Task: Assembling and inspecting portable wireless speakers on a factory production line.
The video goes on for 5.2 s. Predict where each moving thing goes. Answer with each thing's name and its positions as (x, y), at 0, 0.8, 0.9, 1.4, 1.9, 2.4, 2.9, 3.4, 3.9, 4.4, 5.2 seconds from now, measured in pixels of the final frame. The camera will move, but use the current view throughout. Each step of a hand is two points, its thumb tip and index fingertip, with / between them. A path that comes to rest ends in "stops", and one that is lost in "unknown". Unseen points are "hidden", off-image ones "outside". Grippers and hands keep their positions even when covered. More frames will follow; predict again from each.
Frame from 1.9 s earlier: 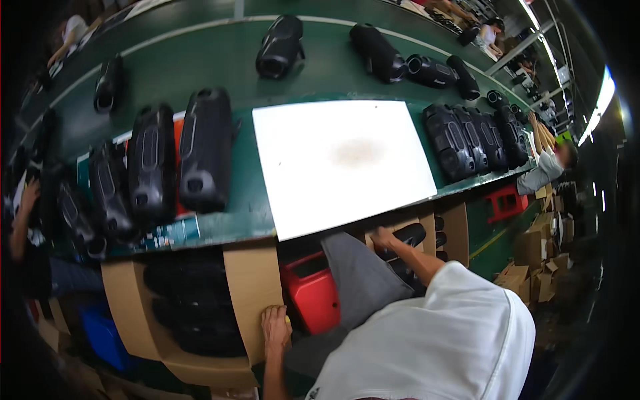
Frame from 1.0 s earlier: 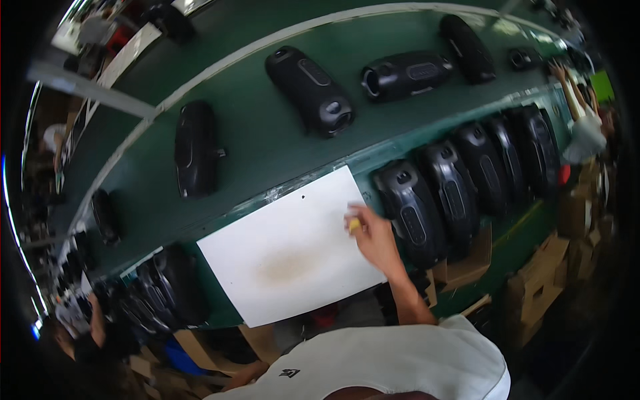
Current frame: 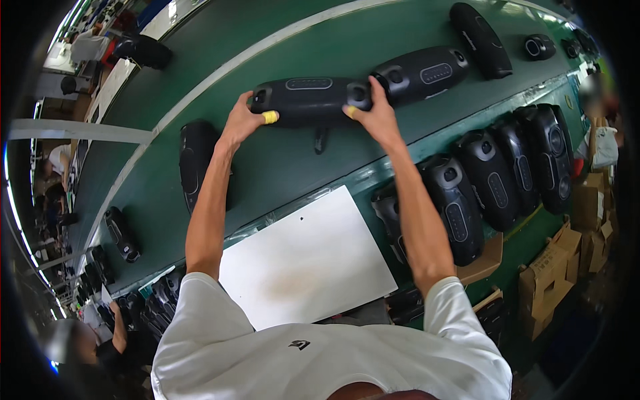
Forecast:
black speaker with mesh cover: (310, 102) (299, 81) (294, 84) (309, 100) (331, 109) stops
black speaker body: (198, 160) (198, 160) (198, 160) (198, 160) (198, 160) (241, 136) (247, 225) (281, 249) (313, 253) (313, 201) (285, 291)
left hand: (275, 114)/(253, 94) (248, 66)/(262, 99) (245, 70)/(257, 103) (272, 130)/(255, 97) (190, 183)/(184, 184) (200, 94)/(208, 92) (192, 279)/(193, 270) (301, 325)/(300, 323) (339, 280)/(339, 280) (322, 298)/(322, 295) (238, 338)/(234, 336)
right hand: (348, 104)/(372, 80) (342, 67)/(350, 36) (340, 75)/(345, 40) (369, 95)/(366, 62) (386, 100)/(396, 80) (246, 182)/(259, 168) (286, 227)/(285, 206) (341, 254)/(333, 235) (372, 262)/(364, 243) (382, 221)/(377, 207) (238, 335)/(240, 333)

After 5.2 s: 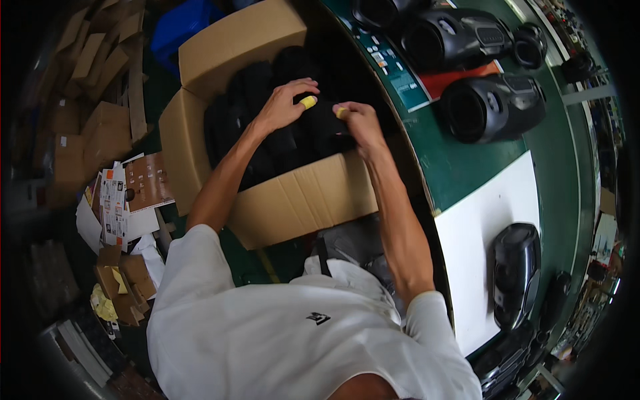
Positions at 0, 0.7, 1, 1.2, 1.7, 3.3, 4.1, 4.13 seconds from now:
black Ecopower mesh cover: (318, 115) (273, 82) (408, 164) (497, 273) (476, 358) (478, 332) (435, 343) (432, 337)
left hand: (310, 99)/(315, 91) (262, 101)/(266, 91) (284, 97)/(352, 58) (484, 265)/(483, 231) (492, 345)/(491, 329) (486, 312)/(522, 295) (527, 279)/(549, 252) (524, 293)/(545, 272)
right hand: (333, 107)/(333, 111) (339, 114)/(331, 108) (454, 226)/(445, 212) (460, 303)/(463, 284) (453, 367)/(506, 346) (464, 357)/(497, 339) (474, 338)/(471, 324) (473, 330)/(468, 318)

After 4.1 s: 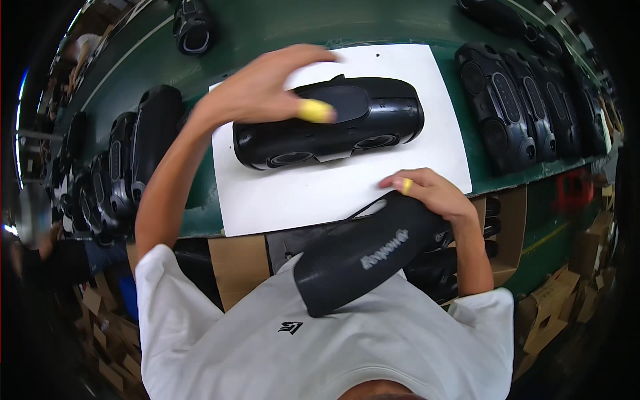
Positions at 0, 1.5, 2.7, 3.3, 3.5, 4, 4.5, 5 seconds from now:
black speaker body: (329, 121) (307, 105) (297, 139) (302, 120) (300, 120) (311, 123) (320, 119) (302, 121)
black Ecopower mesh cover: (368, 252) (376, 199) (304, 192) (310, 134) (308, 132) (315, 127) (340, 117) (307, 120)
left hand: (328, 122)/(329, 62) (222, 141)/(223, 73) (270, 230)/(246, 159) (274, 191)/(256, 117) (272, 192)/(262, 117) (278, 144)/(274, 100) (323, 90)/(315, 91) (283, 131)/(278, 88)
right hand: (396, 186)/(385, 183) (396, 133)/(385, 116) (372, 216)/(370, 155) (373, 178)/(366, 116) (377, 175)/(364, 111) (374, 166)/(360, 115) (361, 147)/(373, 81) (364, 141)/(375, 82)

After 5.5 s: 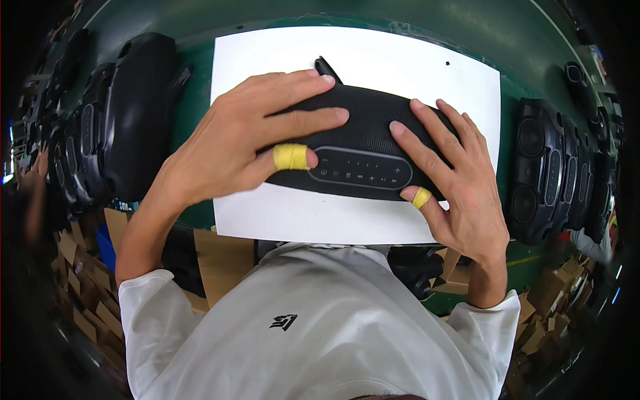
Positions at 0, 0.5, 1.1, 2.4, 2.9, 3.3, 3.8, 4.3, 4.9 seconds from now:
black speaker body: (355, 143) (335, 126) (371, 103) (350, 167) (347, 157) (328, 145) (323, 150) (362, 155) (335, 144)
black Ecopower mesh cover: (360, 135) (331, 137) (385, 92) (356, 192) (349, 189) (326, 173) (318, 176) (368, 186) (332, 173)
left hand: (306, 159)/(338, 115) (309, 90)/(331, 60) (381, 130)/(344, 47) (303, 181)/(349, 103) (310, 152)/(321, 89) (282, 97)/(289, 82) (302, 122)/(293, 87) (316, 190)/(310, 100) (262, 169)/(259, 91)
right hand: (410, 189)/(399, 129) (395, 171)/(391, 71) (428, 123)/(380, 116) (389, 172)/(422, 104) (432, 120)/(426, 108) (368, 119)/(389, 88) (336, 120)/(349, 92) (407, 190)/(445, 104) (408, 188)/(452, 106)

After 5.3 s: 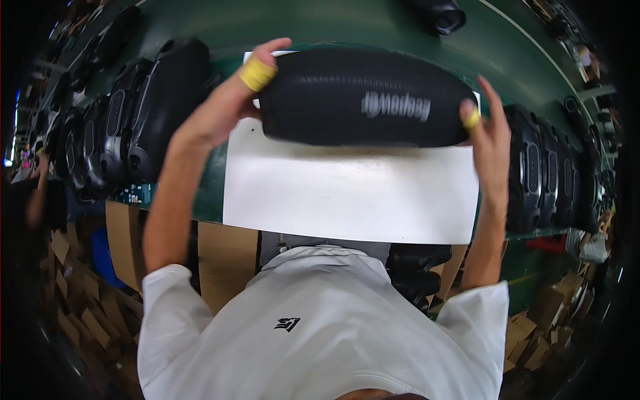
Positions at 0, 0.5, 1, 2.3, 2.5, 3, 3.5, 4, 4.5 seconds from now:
black speaker body: (365, 98) (346, 104) (352, 94) (536, 71) stops
black Ecopower mesh cover: (365, 98) (345, 112) (351, 100) (537, 72) stops
black speaker body: (437, 14) (437, 14) (437, 14) (443, 13) (441, 12) (428, 17) (374, 95) (357, 116) (353, 128)
left hand: (261, 49)/(288, 49) (270, 50)/(273, 99) (306, 66)/(293, 53) outside outside outside (302, 30)/(303, 78) (276, 60)/(283, 97) (168, 253)/(162, 238)
right hand: (458, 99)/(471, 76) (421, 74)/(436, 70) (421, 87)/(440, 72) (502, 23)/(500, 38) (492, 23)/(488, 35) (489, 28)/(489, 43) (453, 51)/(449, 79) (430, 67)/(433, 95) (495, 76)/(489, 78)

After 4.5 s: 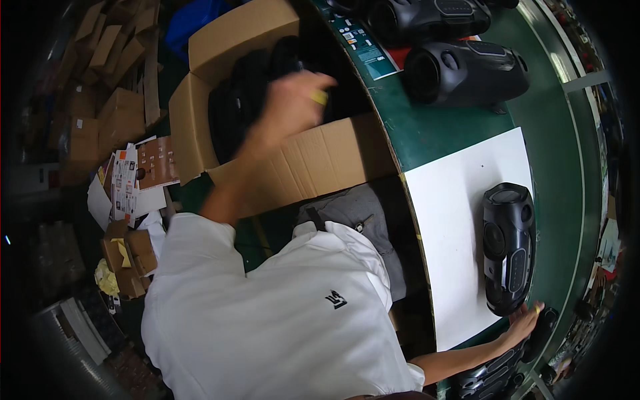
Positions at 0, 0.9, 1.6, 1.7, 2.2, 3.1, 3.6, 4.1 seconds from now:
black Ecopower mesh cover: hidden (303, 75) (278, 85) (280, 91) (282, 93) (303, 81) (353, 151) (440, 317)
left hand: (319, 103)/(335, 91) (292, 95)/(294, 87) (277, 77)/(256, 82) (281, 79)/(261, 82) (270, 65)/(276, 65) (274, 61)/(269, 62) (241, 118)/(263, 71) (405, 304)/(474, 289)
right hand: (539, 306)/(533, 302) (293, 98)/(330, 78) (293, 71)/(320, 56) (288, 71)/(310, 55) (297, 74)/(316, 56) (325, 62)/(347, 55) (360, 245)/(443, 202) (411, 339)/(466, 333)

